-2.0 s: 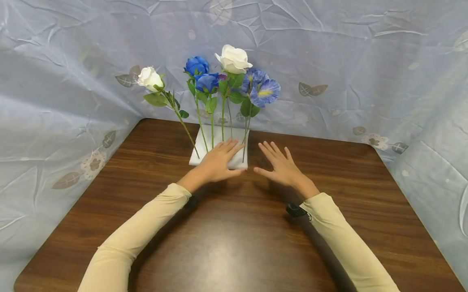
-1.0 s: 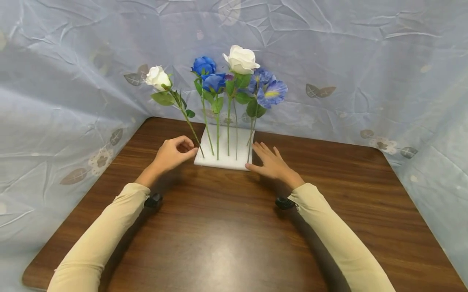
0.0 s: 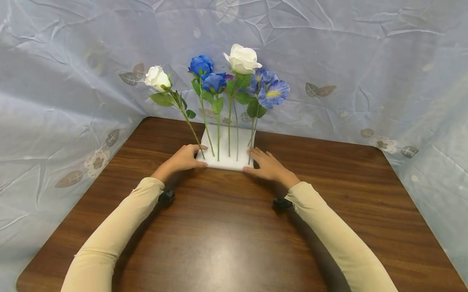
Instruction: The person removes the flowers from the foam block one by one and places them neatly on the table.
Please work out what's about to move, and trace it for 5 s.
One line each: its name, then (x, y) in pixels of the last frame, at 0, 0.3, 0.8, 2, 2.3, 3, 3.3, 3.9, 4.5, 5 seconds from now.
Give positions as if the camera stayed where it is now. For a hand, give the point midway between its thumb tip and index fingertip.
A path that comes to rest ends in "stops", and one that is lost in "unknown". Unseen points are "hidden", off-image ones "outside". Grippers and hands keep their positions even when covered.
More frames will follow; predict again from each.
white foam block: (226, 148) (234, 148) (247, 148) (259, 149) stops
blue rose with rounded bloom: (203, 100) (204, 102) (209, 107) (213, 116) (213, 116) (217, 112) (214, 110) (199, 98) (179, 91) (167, 103)
small white rose: (182, 110) (191, 112) (209, 110) (225, 112) stops
blue rose with open bloom: (219, 114) (227, 115) (242, 115) (257, 117) stops
left hand: (208, 156) (215, 158) (228, 156) (231, 143) (230, 138) (234, 135) (233, 130) (216, 123) (190, 123) (164, 133)

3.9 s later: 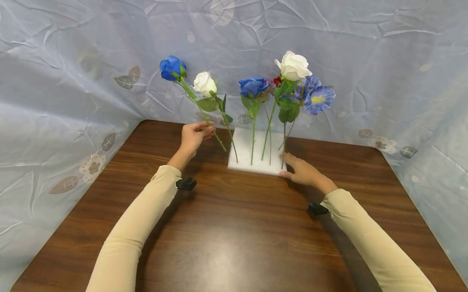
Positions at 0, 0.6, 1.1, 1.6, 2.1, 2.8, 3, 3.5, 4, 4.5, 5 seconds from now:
blue rose with rounded bloom: (195, 101) (174, 94) (161, 107) (150, 120) (141, 133) (141, 144) (141, 144) (150, 147) stops
left hand: (213, 125) (186, 126) (161, 136) (144, 145) (136, 153) (134, 161) (134, 161) (134, 165) (135, 163) (143, 151) (187, 140)

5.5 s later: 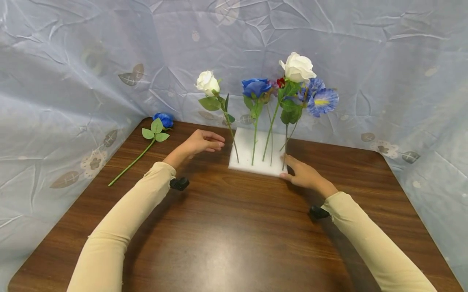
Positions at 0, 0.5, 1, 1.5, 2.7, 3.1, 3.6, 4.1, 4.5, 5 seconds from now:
small white rose: (224, 113) (224, 113) (225, 111) (229, 110) (225, 106) (222, 101) (209, 94) (196, 93) (182, 102) (164, 114)
left hand: (223, 143) (236, 152) (239, 154) (240, 154) (238, 150) (235, 147) (219, 141) (192, 140) (173, 145) (149, 151)

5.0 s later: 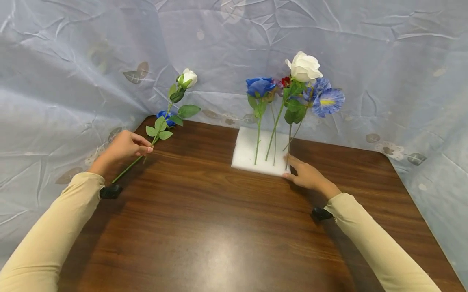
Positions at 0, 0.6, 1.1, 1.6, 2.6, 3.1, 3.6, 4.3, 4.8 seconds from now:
small white rose: (168, 112) (163, 128) (160, 138) (160, 143) stops
left hand: (153, 149) (144, 158) (142, 164) (144, 166) (143, 168) (143, 168) (143, 166) (173, 142) (219, 142)

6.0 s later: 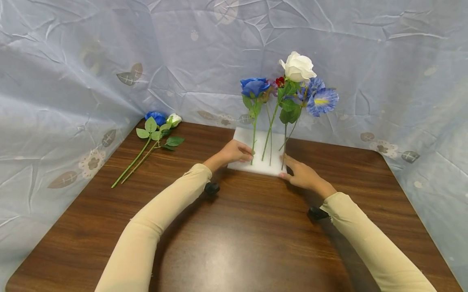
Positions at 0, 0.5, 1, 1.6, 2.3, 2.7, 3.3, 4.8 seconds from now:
blue rose with open bloom: (255, 118) (255, 119) (255, 118) (255, 118) (253, 117) (252, 117) (251, 112) (236, 107)
left hand: (252, 156) (253, 157) (254, 156) (254, 156) (253, 156) (253, 155) (252, 152) (231, 146)

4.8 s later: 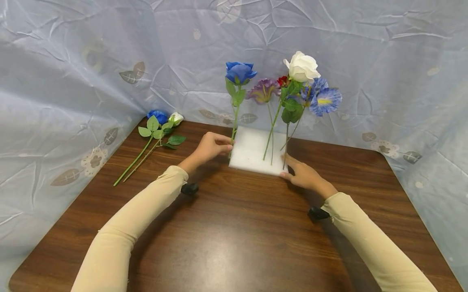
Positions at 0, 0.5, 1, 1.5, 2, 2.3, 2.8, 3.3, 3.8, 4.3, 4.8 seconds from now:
blue rose with open bloom: (238, 106) (221, 104) (198, 103) (178, 110) (173, 125) (171, 129) (169, 136) (167, 140) stops
left hand: (233, 145) (215, 143) (191, 142) (169, 146) (161, 155) (159, 158) (154, 164) stops

